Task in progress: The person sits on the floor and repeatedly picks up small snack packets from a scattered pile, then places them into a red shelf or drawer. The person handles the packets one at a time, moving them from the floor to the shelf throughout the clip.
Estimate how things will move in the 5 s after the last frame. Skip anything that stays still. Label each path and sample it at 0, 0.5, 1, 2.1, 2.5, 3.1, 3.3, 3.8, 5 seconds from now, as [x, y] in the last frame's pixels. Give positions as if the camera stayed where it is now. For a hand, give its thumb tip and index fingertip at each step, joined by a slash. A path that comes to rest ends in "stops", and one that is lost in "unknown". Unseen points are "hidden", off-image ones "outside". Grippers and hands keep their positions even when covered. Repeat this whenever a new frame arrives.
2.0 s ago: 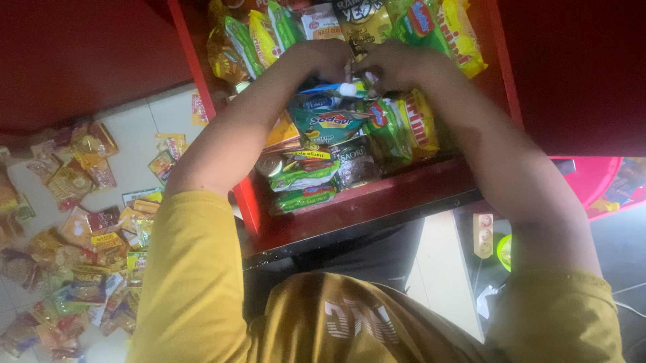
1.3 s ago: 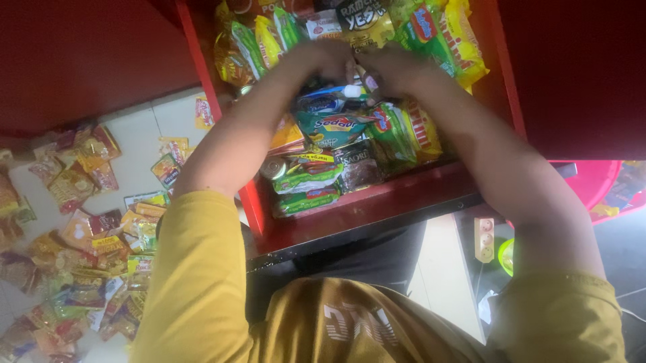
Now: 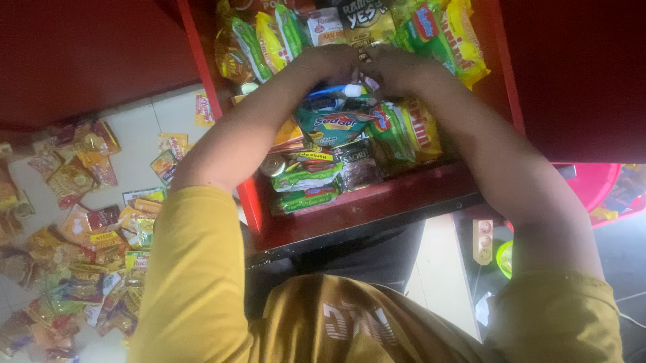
yellow seasoning sachet: hidden hidden hidden [162, 208] [162, 208] [154, 203] [155, 203] [147, 198] [138, 152]
left hand: [352, 82]/[351, 75] [332, 86]/[342, 68] [282, 60]/[274, 40] [138, 273]/[131, 266] [136, 234]/[129, 225] [148, 203]/[143, 201] [153, 205]/[147, 205] [153, 209]/[141, 205] [123, 163]/[123, 155]
right hand: [376, 105]/[359, 73] [381, 101]/[365, 73] [356, 79]/[343, 49] [143, 286]/[99, 278] [163, 216]/[157, 207] [154, 197]/[150, 188] [155, 195]/[151, 180] [156, 197]/[153, 179] [138, 225]/[125, 185]

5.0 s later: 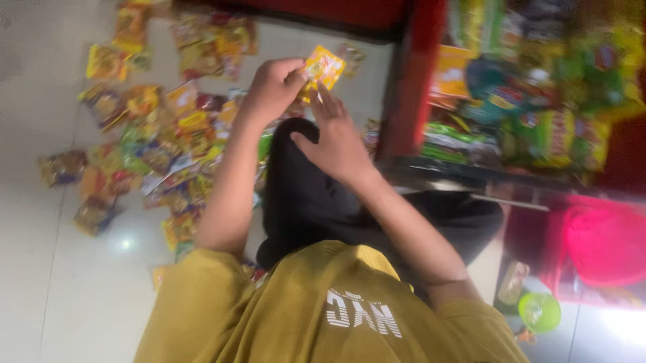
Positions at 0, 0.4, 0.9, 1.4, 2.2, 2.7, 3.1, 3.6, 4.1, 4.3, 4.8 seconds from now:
yellow seasoning sachet: [322, 71] [502, 18] [573, 53] [542, 79] hidden hidden hidden hidden hidden hidden hidden
left hand: [305, 74]/[303, 67] [477, 32]/[488, 18] [559, 51]/[563, 49] [523, 78]/[527, 74] [538, 99]/[516, 91] [567, 97]/[542, 93] [565, 97]/[537, 101] [571, 97]/[540, 96] [560, 18]/[558, 7] [435, 45]/[434, 27] [259, 133]/[260, 121]
right hand: [296, 138]/[308, 95] [532, 88]/[573, 40] [596, 73]/[616, 49] [593, 70]/[602, 49] [597, 75]/[607, 52] [595, 82]/[605, 61] [573, 97]/[576, 86] [569, 98]/[565, 88] [573, 77]/[579, 58] [575, 58]/[590, 23] [341, 133]/[342, 100]

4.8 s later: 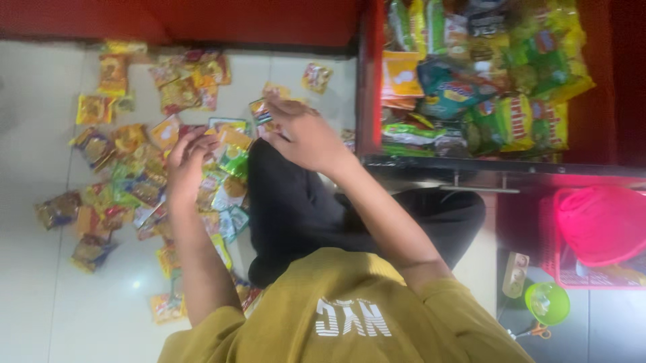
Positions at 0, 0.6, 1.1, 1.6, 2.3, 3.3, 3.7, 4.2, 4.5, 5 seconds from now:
yellow Masako seasoning sachet: hidden hidden hidden hidden [215, 152] [200, 149] [195, 127] [255, 114] [338, 82] [445, 62]
left hand: [204, 143]/[206, 132] [191, 185]/[184, 177] [218, 149]/[194, 138] [215, 152]/[194, 139] [210, 167]/[205, 164] [191, 148]/[190, 146] [203, 152]/[193, 139] [242, 102]/[234, 76] [322, 64]/[344, 45] outside
right hand: [269, 137]/[266, 103] [243, 158]/[239, 131] [244, 145]/[239, 114] [244, 149]/[242, 127] [245, 157]/[233, 137] [217, 140]/[221, 136] [210, 134]/[203, 121] [275, 122]/[255, 80] [352, 95]/[354, 49] [567, 20]/[576, 3]

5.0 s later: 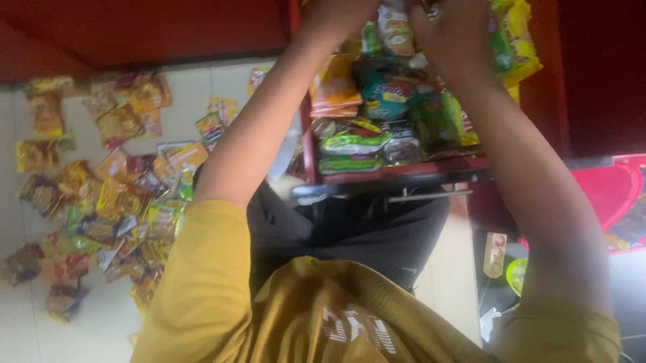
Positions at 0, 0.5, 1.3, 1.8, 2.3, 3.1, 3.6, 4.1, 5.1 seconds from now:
yellow Masako seasoning sachet: [329, 71] [414, 35] hidden hidden hidden hidden hidden hidden hidden
green seasoning sachet: [210, 126] [210, 126] [210, 126] [210, 126] [210, 126] [210, 126] [210, 126] [173, 139] [96, 167]
left hand: outside [404, 18]/[410, 11] [404, 69]/[396, 66] [392, 64]/[385, 62] [243, 56]/[235, 53] [115, 243]/[95, 236] [167, 175]/[158, 167] [195, 146]/[182, 134] [119, 158]/[117, 150]
right hand: [417, 14]/outside [433, 38]/[438, 5] [424, 72]/[417, 65] [428, 67]/[419, 65] [415, 22]/outside [159, 195]/[144, 179] [172, 161]/[179, 145] [180, 157]/[185, 136] [135, 165]/[123, 133]

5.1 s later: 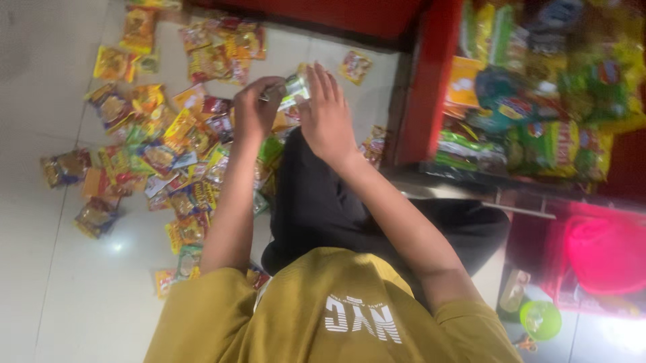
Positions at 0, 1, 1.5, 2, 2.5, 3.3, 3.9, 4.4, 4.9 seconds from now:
green seasoning sachet: [293, 93] [610, 60] [612, 68] [581, 105] hidden hidden hidden hidden hidden
left hand: [280, 89]/[280, 80] [614, 53]/[614, 47] [610, 60]/[612, 52] [576, 92]/[579, 88] [568, 115]/[555, 118] [579, 120]/[561, 126] [582, 114]/[556, 123] [545, 71]/[555, 50] [247, 161]/[245, 149]
right hand: [303, 103]/[313, 66] [645, 110]/outside [617, 113]/[618, 89] [590, 129]/[576, 120] [606, 125]/[593, 114] [608, 125]/[595, 116] [596, 124]/[588, 114] [609, 106]/[613, 76] [374, 178]/[374, 144]

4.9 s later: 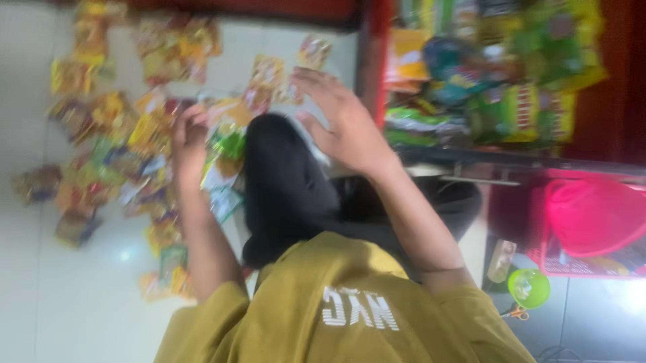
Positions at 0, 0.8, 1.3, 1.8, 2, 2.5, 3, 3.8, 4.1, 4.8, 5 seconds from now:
yellow and red seasoning sachet: [266, 73] [266, 73] [266, 73] [266, 73] [269, 68] [241, 89] [249, 99] [452, 25] [508, 46] hidden hidden
left hand: [203, 121]/[200, 108] [244, 100]/[234, 87] [266, 99]/[252, 83] [271, 80]/[250, 65] [267, 78]/[253, 70] [233, 94]/[229, 86] [242, 136]/[230, 101] [459, 18]/[457, 2] [520, 30]/[517, 18] [509, 96]/[493, 96] [502, 96]/[487, 96]
right hand: [306, 115]/[299, 74] [274, 93]/[274, 67] [268, 94]/[279, 71] [267, 106]/[275, 81] [262, 103]/[274, 80] [247, 77]/[268, 61] [245, 101]/[251, 85] [586, 60]/[598, 47] [563, 69]/[577, 51] [539, 87]/[546, 65] [539, 93]/[543, 70]

